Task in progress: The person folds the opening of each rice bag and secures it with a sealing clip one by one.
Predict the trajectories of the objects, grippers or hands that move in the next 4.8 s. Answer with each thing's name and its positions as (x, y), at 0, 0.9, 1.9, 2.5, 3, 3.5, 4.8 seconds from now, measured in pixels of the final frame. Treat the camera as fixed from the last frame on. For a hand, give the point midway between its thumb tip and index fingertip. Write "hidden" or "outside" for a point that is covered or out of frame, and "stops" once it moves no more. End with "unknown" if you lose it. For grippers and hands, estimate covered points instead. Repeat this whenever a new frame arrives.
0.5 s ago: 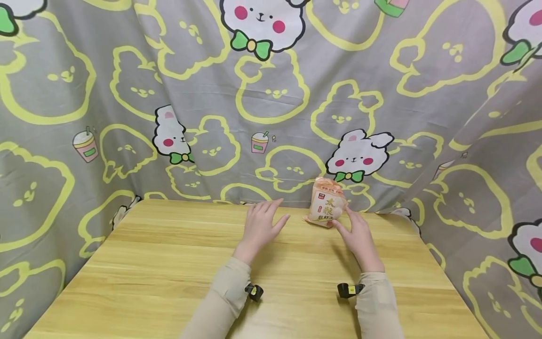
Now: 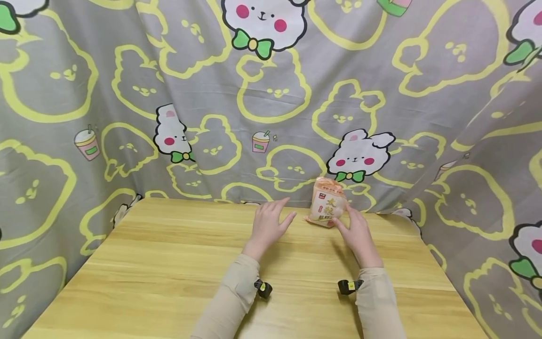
left hand: (292, 207) (305, 200) (316, 198) (318, 195) (320, 196) (319, 199) (313, 194)

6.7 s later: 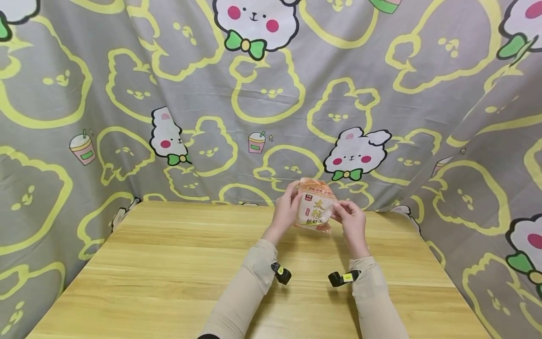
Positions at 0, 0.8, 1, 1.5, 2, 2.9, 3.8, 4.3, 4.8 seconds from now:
small orange and white rice bag: (315, 205) (309, 206) (307, 207) (302, 209) (296, 211) (284, 217) (280, 220) (277, 222) (276, 222)
left hand: (302, 187) (296, 189) (293, 190) (287, 192) (281, 194) (271, 199) (266, 202) stops
right hand: (337, 205) (330, 205) (328, 206) (323, 207) (317, 209) (305, 214) (300, 218) stops

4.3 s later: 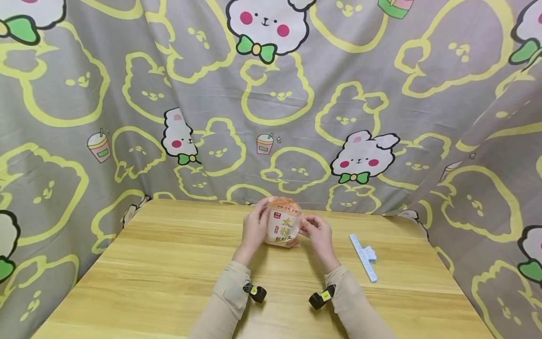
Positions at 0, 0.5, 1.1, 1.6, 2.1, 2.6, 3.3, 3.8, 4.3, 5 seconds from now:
left hand: (271, 204) (270, 204) (269, 204) (267, 202) (267, 200) (269, 198) (276, 193) (286, 194) (289, 197) (288, 203)
right hand: (303, 221) (303, 221) (302, 222) (303, 219) (301, 217) (302, 214) (299, 210) (296, 208) (296, 209) (293, 212)

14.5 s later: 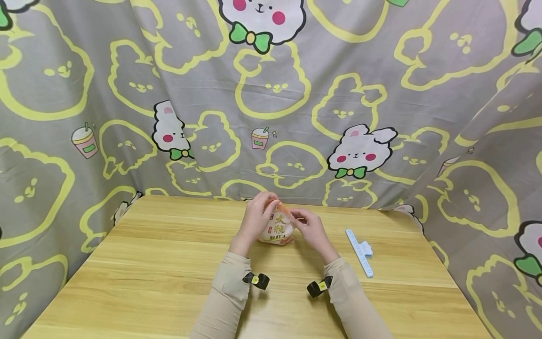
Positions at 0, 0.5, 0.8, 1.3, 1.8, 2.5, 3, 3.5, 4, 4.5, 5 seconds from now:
right hand: (290, 216) (288, 212) (286, 209) (282, 206) (281, 207) (281, 207) (281, 209) (282, 209) (282, 209) (283, 210) (286, 212)

